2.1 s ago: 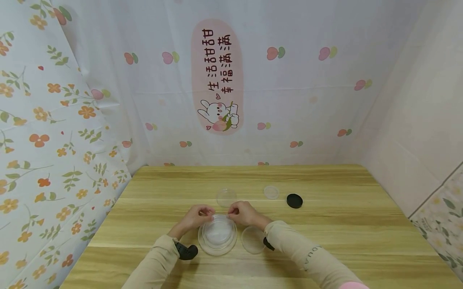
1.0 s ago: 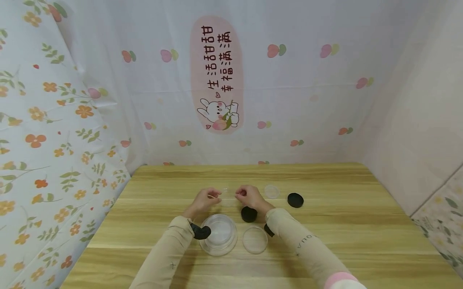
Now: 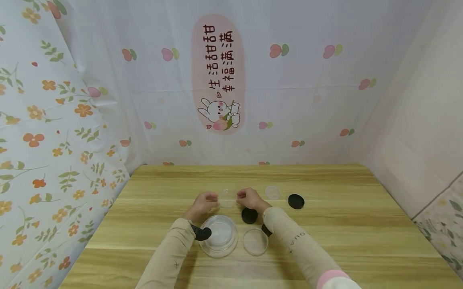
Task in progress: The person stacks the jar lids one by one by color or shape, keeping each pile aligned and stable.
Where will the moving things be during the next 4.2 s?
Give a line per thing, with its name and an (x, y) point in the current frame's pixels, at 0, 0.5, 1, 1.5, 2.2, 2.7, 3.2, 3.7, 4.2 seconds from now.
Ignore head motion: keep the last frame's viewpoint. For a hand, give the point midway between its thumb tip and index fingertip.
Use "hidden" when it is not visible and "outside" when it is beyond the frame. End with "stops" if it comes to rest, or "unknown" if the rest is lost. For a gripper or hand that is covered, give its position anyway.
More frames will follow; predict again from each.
medium clear plastic lid: (228, 198) (228, 200) (228, 201) (229, 196) (230, 196) (229, 203) (226, 212) (224, 215) (222, 220)
left hand: (220, 201) (220, 204) (222, 204) (220, 199) (223, 194) (222, 199) (221, 208) (219, 210) (217, 214)
right hand: (238, 198) (240, 200) (239, 200) (240, 196) (240, 192) (240, 198) (237, 207) (234, 210) (231, 214)

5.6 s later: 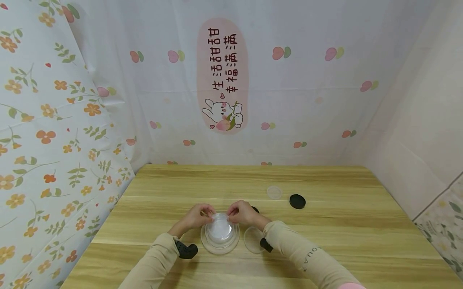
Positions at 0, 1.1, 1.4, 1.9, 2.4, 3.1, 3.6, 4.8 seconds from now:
wide clear plastic lid: (255, 240) (255, 240) (255, 240) (255, 240) (255, 240) (257, 240) (263, 241) (261, 233)
left hand: (216, 219) (216, 219) (218, 215) (232, 215) (250, 222) (254, 231) (257, 234) (254, 226)
right hand: (230, 220) (231, 219) (235, 216) (250, 218) (261, 222) (267, 232) (270, 231) (270, 224)

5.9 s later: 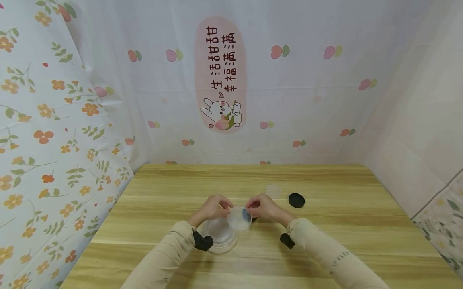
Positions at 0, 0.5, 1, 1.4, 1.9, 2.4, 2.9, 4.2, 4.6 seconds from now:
wide clear plastic lid: (239, 219) (226, 219) (219, 223) stops
left hand: (234, 210) (220, 210) (214, 215) (213, 217) (213, 217) (214, 217) (213, 212) (257, 199) (265, 196)
right hand: (250, 212) (237, 212) (230, 215) (229, 218) (229, 218) (229, 218) (235, 217) (280, 202) (285, 195)

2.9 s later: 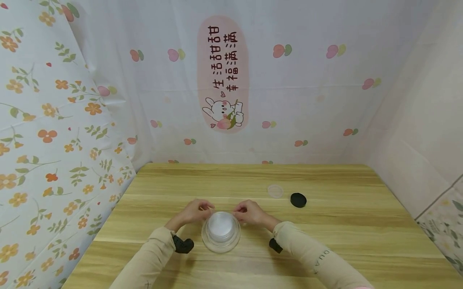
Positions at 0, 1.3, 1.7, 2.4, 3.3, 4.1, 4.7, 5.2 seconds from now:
small clear plastic lid: (275, 190) (275, 190) (275, 190) (275, 191) (273, 193) (266, 198) stops
left hand: (214, 211) (259, 199) (267, 196) (271, 192) (272, 194) (264, 197) (263, 200) (262, 195)
right hand: (236, 216) (281, 202) (286, 194) (284, 184) (279, 189) (277, 197) (276, 199) (276, 194)

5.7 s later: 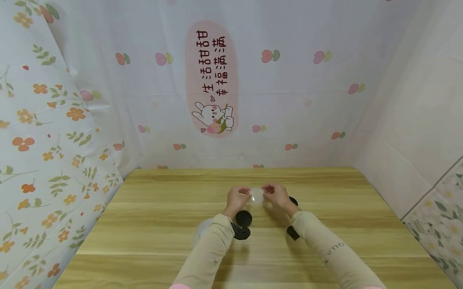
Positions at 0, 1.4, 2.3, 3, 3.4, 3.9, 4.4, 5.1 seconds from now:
small clear plastic lid: (257, 197) (232, 210) (216, 224) (213, 226) stops
left hand: (253, 193) (229, 206) (213, 220) (210, 223) (211, 224) (212, 223) (217, 216) (237, 208)
right hand: (266, 192) (241, 205) (223, 219) (221, 222) (221, 223) (220, 223) (227, 218) (260, 212)

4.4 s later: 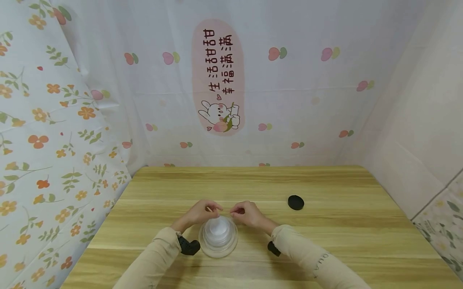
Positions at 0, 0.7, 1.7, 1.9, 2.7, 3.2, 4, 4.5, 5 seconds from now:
black jar lid: (296, 202) (296, 202) (296, 202) (296, 202) (295, 201) (293, 203) (291, 208) (289, 208) (282, 202)
left hand: (223, 213) (243, 206) (280, 207) (284, 205) (293, 205) (292, 208) (289, 210) (287, 209) (279, 201)
right hand: (233, 215) (266, 210) (300, 201) (304, 200) (302, 199) (301, 201) (299, 206) (297, 204) (290, 199)

